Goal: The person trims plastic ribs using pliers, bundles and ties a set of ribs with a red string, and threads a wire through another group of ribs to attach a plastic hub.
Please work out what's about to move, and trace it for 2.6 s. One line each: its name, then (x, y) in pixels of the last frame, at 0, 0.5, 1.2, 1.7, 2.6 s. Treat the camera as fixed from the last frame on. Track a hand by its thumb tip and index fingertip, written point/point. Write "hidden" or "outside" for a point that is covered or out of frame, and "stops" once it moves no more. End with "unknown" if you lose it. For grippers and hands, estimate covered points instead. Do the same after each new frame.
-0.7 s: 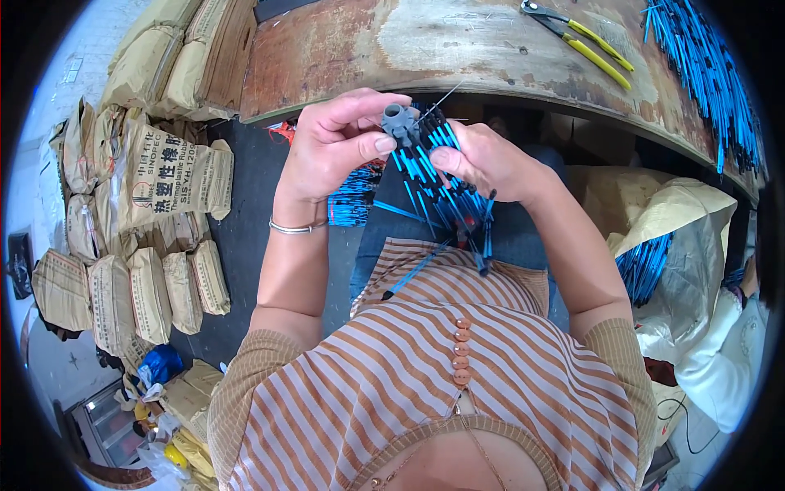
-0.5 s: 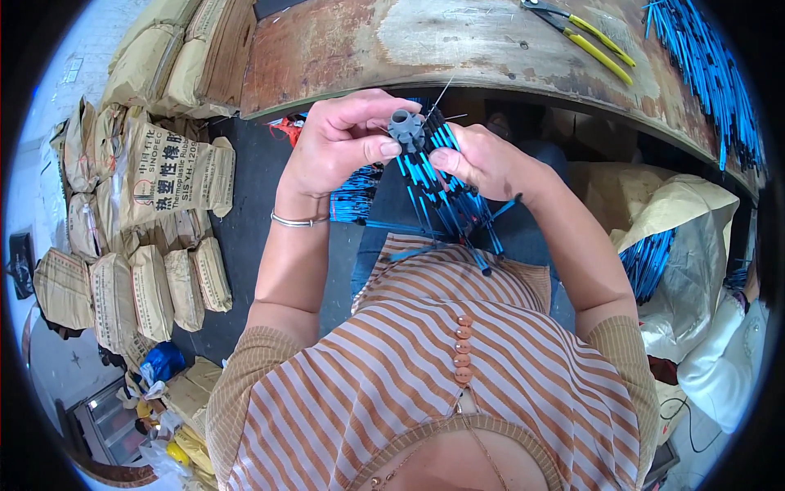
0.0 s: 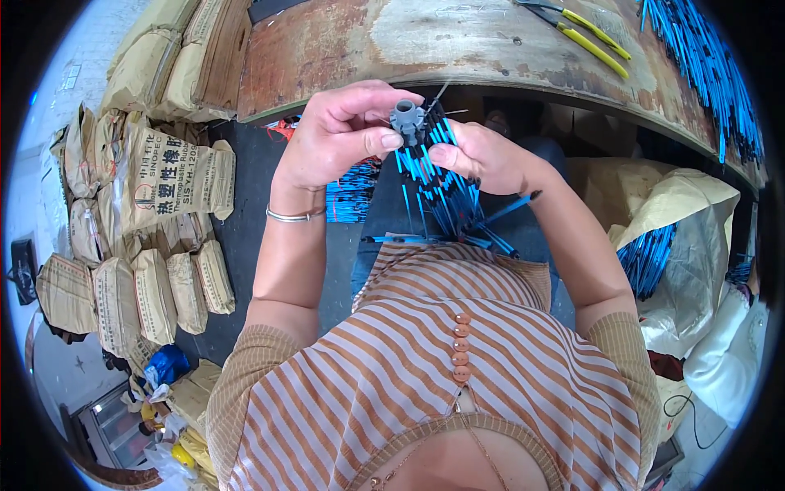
bundle of blue ribs: (442, 182) (463, 161) (433, 158) (423, 166) (413, 175)
gray plastic hub: (407, 118) (445, 82) (402, 88) (385, 104) (365, 108)
thin metal wire: (435, 99) (474, 92) (440, 87) (420, 88) (393, 90)
left hand: (402, 142)/(413, 100) (391, 89)/(388, 54) (415, 112)/(389, 77) (391, 126)/(368, 92) (386, 127)/(387, 94)
right hand: (424, 155)/(419, 147) (456, 128)/(444, 127) (429, 138)/(437, 115) (424, 140)/(436, 137) (400, 141)/(421, 147)

